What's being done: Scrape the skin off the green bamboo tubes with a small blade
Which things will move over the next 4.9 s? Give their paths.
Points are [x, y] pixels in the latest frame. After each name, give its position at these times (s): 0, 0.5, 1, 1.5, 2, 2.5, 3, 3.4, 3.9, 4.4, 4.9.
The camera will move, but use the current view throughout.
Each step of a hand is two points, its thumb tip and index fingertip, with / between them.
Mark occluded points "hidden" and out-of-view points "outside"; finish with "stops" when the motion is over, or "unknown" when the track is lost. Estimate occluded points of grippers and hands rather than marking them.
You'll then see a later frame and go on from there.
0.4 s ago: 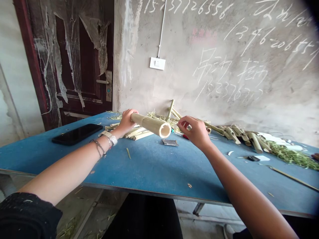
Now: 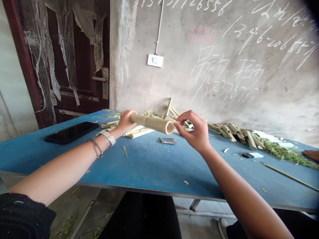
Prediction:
pale green bamboo tube: [151, 123] [151, 121] [150, 122] [158, 118] [158, 120] [157, 121] [157, 121] [157, 120] [158, 119] [157, 121] [157, 122]
thin white bamboo membrane strip: [188, 124] [160, 145] [131, 167] stops
right hand: [177, 123]/[177, 124] [183, 118]/[183, 122] [175, 122]/[175, 124] [188, 116]/[186, 119] [188, 118]/[186, 121] [184, 119]/[180, 116] [179, 123]/[172, 121] [182, 119]/[172, 116] [181, 117]/[171, 113] [181, 118]/[170, 115] [178, 124]/[170, 118]

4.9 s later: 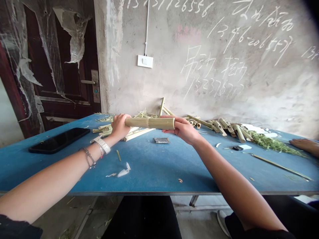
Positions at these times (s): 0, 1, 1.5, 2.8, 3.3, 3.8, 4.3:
pale green bamboo tube: [149, 123] [148, 123] [151, 122] [147, 122] [144, 127] [145, 129] [148, 130]
left hand: [129, 125]/[132, 120] [128, 125]/[131, 120] [126, 124]/[130, 118] [127, 127]/[130, 121] [132, 131]/[135, 124] [134, 135]/[138, 128] unknown
right hand: [169, 124]/[161, 118] [169, 122]/[163, 119] [170, 124]/[164, 120] [170, 122]/[165, 117] [176, 114]/[169, 120] [165, 124]/[165, 130] [169, 129]/[158, 124]

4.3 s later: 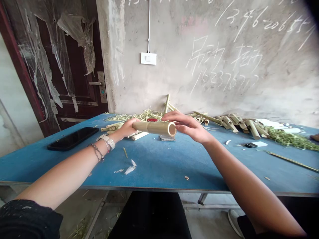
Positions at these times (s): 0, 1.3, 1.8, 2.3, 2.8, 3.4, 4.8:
pale green bamboo tube: [152, 127] [153, 125] [146, 136] [138, 141] [139, 137] [140, 133] [169, 143]
right hand: [173, 126]/[162, 121] [170, 127]/[159, 119] [164, 149]/[147, 132] [155, 163]/[134, 142] [145, 179]/[124, 153] [141, 163]/[138, 171] [193, 181]/[187, 175]

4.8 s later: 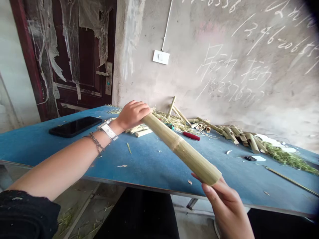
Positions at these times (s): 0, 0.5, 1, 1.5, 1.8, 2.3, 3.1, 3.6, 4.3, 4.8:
pale green bamboo tube: [178, 145] [172, 143] [179, 140] [176, 145] [180, 142] [179, 147] [186, 145] [173, 138] [184, 145] [177, 144]
left hand: [151, 117]/[150, 114] [148, 113]/[148, 111] [150, 111]/[148, 110] [150, 112]/[148, 111] [150, 112]/[149, 112] [152, 116]/[149, 112] [154, 120]/[150, 116] [148, 113]/[146, 111] [153, 117]/[152, 112] [144, 144]/[149, 138]
right hand: [200, 186]/[194, 179] [198, 189]/[188, 177] [207, 180]/[205, 173] [209, 189]/[198, 175] [216, 173]/[212, 171] [204, 185]/[198, 171] [209, 175]/[216, 178] [202, 177]/[193, 174] [204, 172]/[203, 170] [208, 154]/[204, 154]

